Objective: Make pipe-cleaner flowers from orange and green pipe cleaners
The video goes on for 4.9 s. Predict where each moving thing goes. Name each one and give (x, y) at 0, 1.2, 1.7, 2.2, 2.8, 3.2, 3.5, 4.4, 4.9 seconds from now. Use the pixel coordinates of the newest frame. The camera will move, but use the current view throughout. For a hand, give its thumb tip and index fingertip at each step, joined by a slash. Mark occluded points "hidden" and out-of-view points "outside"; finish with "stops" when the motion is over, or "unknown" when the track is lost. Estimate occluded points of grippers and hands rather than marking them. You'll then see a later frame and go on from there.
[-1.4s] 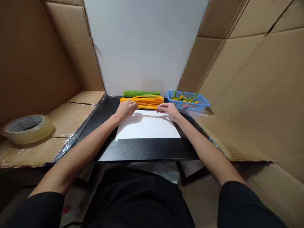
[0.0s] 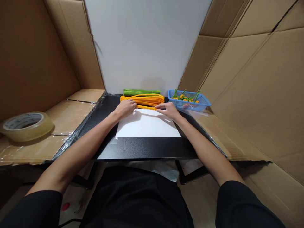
coiled orange pipe cleaner: (146, 108) (147, 115) (146, 115) (146, 114) (146, 113) (146, 110) (145, 109) (128, 103) (127, 111)
thin wooden stick: hidden hidden hidden hidden hidden hidden hidden (161, 108) (172, 111)
left hand: (135, 107)/(134, 108) (144, 116)/(142, 117) (143, 116)/(142, 116) (142, 115)/(142, 116) (144, 115)/(142, 116) (143, 111)/(142, 111) (140, 110)/(139, 109) (131, 104)/(128, 106) (129, 100)/(130, 102)
right hand: (156, 110)/(154, 108) (149, 117)/(146, 116) (148, 116)/(145, 116) (147, 115)/(145, 116) (147, 115)/(145, 114) (149, 112)/(147, 109) (152, 112)/(151, 112) (165, 111)/(168, 115) (180, 113)/(179, 114)

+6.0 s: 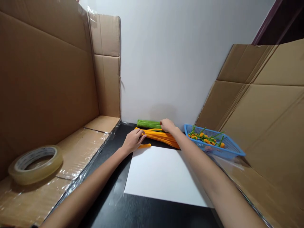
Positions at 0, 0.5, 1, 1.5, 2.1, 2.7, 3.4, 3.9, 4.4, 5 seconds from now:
coiled orange pipe cleaner: (144, 146) (144, 146) (144, 146) (144, 146) (144, 146) (144, 146) (152, 146) (157, 149) (159, 151) (161, 153)
green pipe cleaner: hidden hidden hidden (145, 117) (188, 145) (204, 178) (208, 171) (212, 176) (213, 174) (211, 160)
left hand: (146, 135)/(144, 135) (147, 123)/(146, 124) (151, 124)/(150, 126) (134, 109)/(137, 111) (163, 137)/(159, 143) (162, 160)/(159, 157) (155, 148)/(155, 144) (161, 153)/(159, 147) (163, 155)/(161, 149) (165, 156)/(161, 150)
right hand: (163, 126)/(160, 125) (163, 125)/(162, 125) (164, 129)/(164, 130) (166, 129)/(165, 130) (160, 142)/(157, 146) (160, 157)/(159, 153) (168, 147)/(168, 146) (170, 148)/(170, 147) (167, 151)/(166, 149) (168, 150)/(168, 151)

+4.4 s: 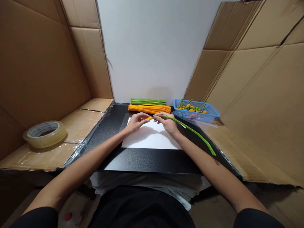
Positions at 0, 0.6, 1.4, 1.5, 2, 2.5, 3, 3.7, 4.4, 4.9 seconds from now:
green pipe cleaner: (188, 127) (187, 118) (187, 113) (186, 120) (184, 120) (182, 116) (178, 113) (177, 113) (175, 114) (174, 113)
left hand: (151, 121)/(150, 118) (152, 121)/(150, 119) (151, 122)/(151, 119) (151, 121)/(151, 119) (152, 119)/(150, 118) (152, 121)/(152, 120) (151, 123)/(151, 124) (151, 123)/(150, 127) (151, 123)/(151, 127) (150, 122)/(150, 123)

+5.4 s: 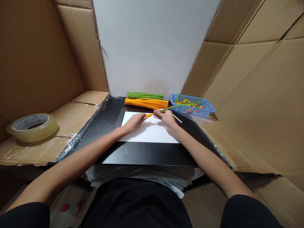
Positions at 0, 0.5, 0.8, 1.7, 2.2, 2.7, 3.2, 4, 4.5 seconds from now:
coiled orange pipe cleaner: (148, 116) (148, 117) (148, 117) (148, 116) (148, 115) (148, 116) (137, 110) (115, 114) (114, 114)
green pipe cleaner: (170, 108) (169, 108) (168, 109) (166, 109) (165, 109) (164, 111) (153, 110) (145, 111) (145, 112)
left hand: (147, 117)/(147, 120) (148, 118)/(147, 121) (148, 118)/(147, 121) (148, 117)/(145, 122) (147, 116)/(146, 120) (148, 117)/(145, 122) (136, 111)/(137, 112) (138, 109)/(140, 112) (138, 110)/(140, 113)

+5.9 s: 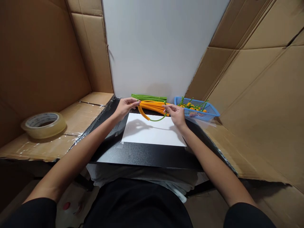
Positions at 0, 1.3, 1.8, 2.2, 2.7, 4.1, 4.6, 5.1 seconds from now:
coiled orange pipe cleaner: (143, 113) (144, 132) (142, 132) (141, 132) (143, 131) (145, 124) (147, 119) (148, 117)
green pipe cleaner: (154, 120) (156, 138) (154, 138) (152, 139) (153, 137) (155, 128) (156, 127) (155, 124)
left hand: (141, 103)/(140, 103) (153, 120)/(153, 123) (151, 119)/(151, 123) (153, 116)/(150, 123) (152, 126)/(151, 119) (152, 120)/(149, 113) (153, 123)/(150, 114) (149, 116)/(150, 114)
right hand: (163, 105)/(162, 107) (153, 120)/(150, 121) (150, 121)/(149, 122) (149, 122)/(149, 124) (152, 120)/(151, 122) (156, 116)/(154, 118) (157, 115)/(155, 117) (160, 112)/(158, 115)

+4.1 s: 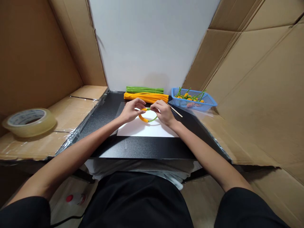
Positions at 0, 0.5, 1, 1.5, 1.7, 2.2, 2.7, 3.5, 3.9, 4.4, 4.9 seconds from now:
coiled orange pipe cleaner: (141, 117) (143, 112) (144, 109) (145, 110) (144, 111) (145, 107) (144, 107) (144, 106) (142, 107) (148, 107) (144, 112)
green pipe cleaner: (152, 120) (153, 120) (151, 116) (152, 117) (151, 119) (151, 116) (149, 117) (149, 117) (147, 118) (142, 105) (140, 112)
left hand: (148, 112)/(145, 105) (149, 115)/(145, 106) (144, 108)/(145, 106) (143, 111)/(146, 113) (142, 112)/(145, 115) (143, 110)/(144, 108) (145, 109)/(144, 107) (147, 106)/(142, 106) (144, 103)/(140, 106) (127, 96)/(125, 101) (139, 109)/(137, 108)
right hand: (152, 108)/(150, 111) (153, 107)/(151, 109) (156, 104)/(154, 107) (155, 104)/(152, 107) (152, 106)/(151, 109) (155, 106)/(153, 107) (153, 107)/(153, 106) (151, 106)/(154, 106) (150, 108)/(152, 109) (154, 110)/(157, 111) (156, 113)/(154, 114)

